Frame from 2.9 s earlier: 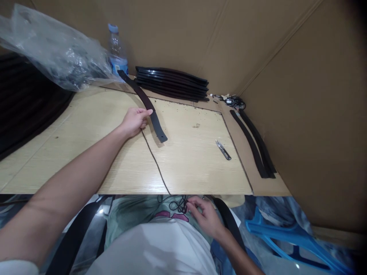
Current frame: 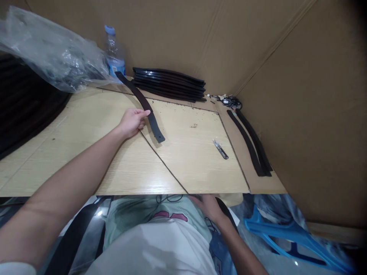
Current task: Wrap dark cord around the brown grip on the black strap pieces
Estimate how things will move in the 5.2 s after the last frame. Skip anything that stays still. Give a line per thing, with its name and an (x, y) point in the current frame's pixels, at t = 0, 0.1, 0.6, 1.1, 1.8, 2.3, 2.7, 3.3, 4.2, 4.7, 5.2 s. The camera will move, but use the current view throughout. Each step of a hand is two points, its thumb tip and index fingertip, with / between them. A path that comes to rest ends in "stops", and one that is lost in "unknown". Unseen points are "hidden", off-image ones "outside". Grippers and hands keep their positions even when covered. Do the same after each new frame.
black strap with brown grip: (143, 101) (143, 101) (143, 101) (143, 101) (143, 101) (143, 101) (144, 101) (163, 96) (161, 105) (162, 111) (164, 110)
thin dark cord: (173, 175) (172, 175) (172, 178) (172, 178) (175, 176) (174, 177) (174, 178) (174, 174) (176, 171) (168, 167) (169, 167)
left hand: (152, 114)/(145, 117) (152, 114)/(144, 117) (151, 114)/(145, 117) (152, 114)/(145, 117) (152, 113)/(144, 117) (152, 114)/(144, 117) (152, 113)/(145, 117) (169, 109)/(166, 115) (171, 126)/(172, 124) (173, 131)/(171, 130) (174, 130)/(177, 128)
right hand: (192, 196)/(193, 183) (192, 195)/(191, 184) (195, 207)/(199, 202) (200, 206)/(194, 205) (234, 199)/(231, 202) unknown

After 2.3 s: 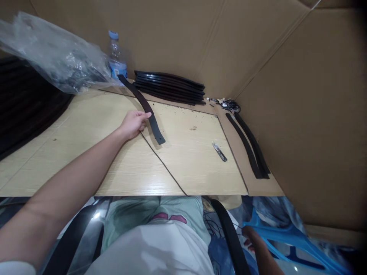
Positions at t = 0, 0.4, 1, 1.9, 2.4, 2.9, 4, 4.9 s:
black strap with brown grip: (144, 103) (145, 103) (165, 100) (162, 108) (163, 114) (165, 112) (158, 102) (167, 110)
thin dark cord: (174, 179) (174, 180) (174, 175) (176, 172) (168, 168) (169, 168) (171, 173) (177, 177)
left hand: (153, 116)/(145, 119) (153, 115)/(146, 119) (170, 111)/(166, 117) (172, 128)/(172, 126) (173, 133)/(172, 132) (174, 133)/(177, 130) (173, 128)/(173, 124) (177, 124)/(177, 125)

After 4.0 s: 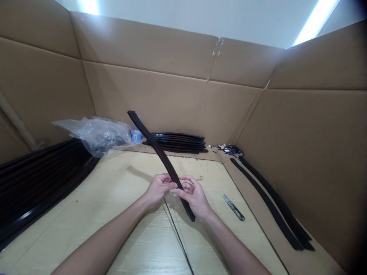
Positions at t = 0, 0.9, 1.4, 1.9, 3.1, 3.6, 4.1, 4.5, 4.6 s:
black strap with brown grip: (166, 162) (174, 167) (174, 170) (173, 171) (178, 178) (179, 182) (177, 182) stops
plain black strap: (265, 196) (265, 196) (265, 196) (262, 196) (217, 208) (216, 212) (213, 206) stops
thin dark cord: (181, 241) (187, 247) (202, 256) (198, 242) (198, 201) (200, 205) (206, 209) (203, 208) (202, 209)
left hand: (179, 186)/(180, 180) (182, 180)/(183, 180) (183, 182)/(182, 180) (176, 182)/(178, 182) (181, 192)/(181, 191) (182, 194)/(181, 195) (180, 194)/(179, 195) stops
right hand: (176, 190)/(181, 180) (176, 188)/(178, 179) (176, 192)/(178, 181) (261, 196)/(262, 191) (215, 199)/(214, 203) (215, 205)/(219, 203) (199, 180)/(196, 181) unknown

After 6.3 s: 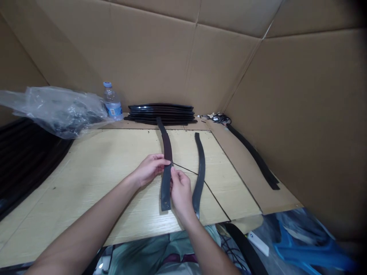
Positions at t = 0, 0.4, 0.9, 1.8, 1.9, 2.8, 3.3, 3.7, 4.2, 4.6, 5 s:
black strap with brown grip: (168, 155) (168, 155) (168, 155) (168, 156) (169, 156) (163, 151) (155, 142) (156, 142) (155, 157) (157, 159) (157, 161)
small thread snips: (175, 175) (174, 173) (174, 173) (174, 172) (174, 172) (181, 153) (176, 142) (175, 137) (175, 144) (178, 148) (178, 154)
thin dark cord: (206, 184) (206, 184) (206, 184) (208, 184) (208, 184) (214, 198) stops
left hand: (171, 164)/(169, 162) (172, 164)/(169, 163) (172, 164)/(171, 162) (172, 164)/(171, 163) (172, 164)/(171, 163) (168, 159)/(168, 158) (163, 152)/(162, 149) (169, 155)/(166, 154) (171, 164)/(167, 157) (173, 166)/(169, 161) (171, 166)/(168, 162)

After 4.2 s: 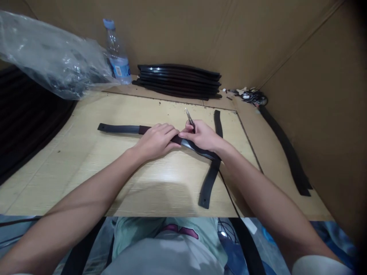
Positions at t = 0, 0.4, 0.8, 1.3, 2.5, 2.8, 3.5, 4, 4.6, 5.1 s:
black strap with brown grip: (165, 135) (167, 138) (166, 140) (161, 142) stops
small thread snips: (192, 122) (195, 128) (193, 136) (189, 144) stops
left hand: (182, 146)/(178, 136) (184, 149)/(180, 141) (182, 148)/(179, 142) stops
right hand: (178, 135)/(191, 133) (181, 137)/(191, 136) (193, 138)/(195, 141) (191, 148)/(185, 139) stops

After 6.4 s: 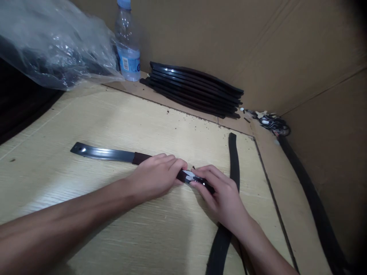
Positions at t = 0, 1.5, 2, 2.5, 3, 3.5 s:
small thread snips: (198, 180) (196, 179) (196, 182) (197, 184) (210, 184) (214, 183)
left hand: (184, 179)/(183, 170) (185, 183)/(184, 170) (186, 186)/(185, 171) (187, 189)/(183, 177) (184, 185)/(188, 174) (186, 185)/(179, 174)
right hand: (196, 182)/(190, 172) (195, 184)/(190, 172) (196, 187)/(190, 174) (198, 190)/(191, 177) (209, 189)/(204, 177) (205, 190)/(205, 178)

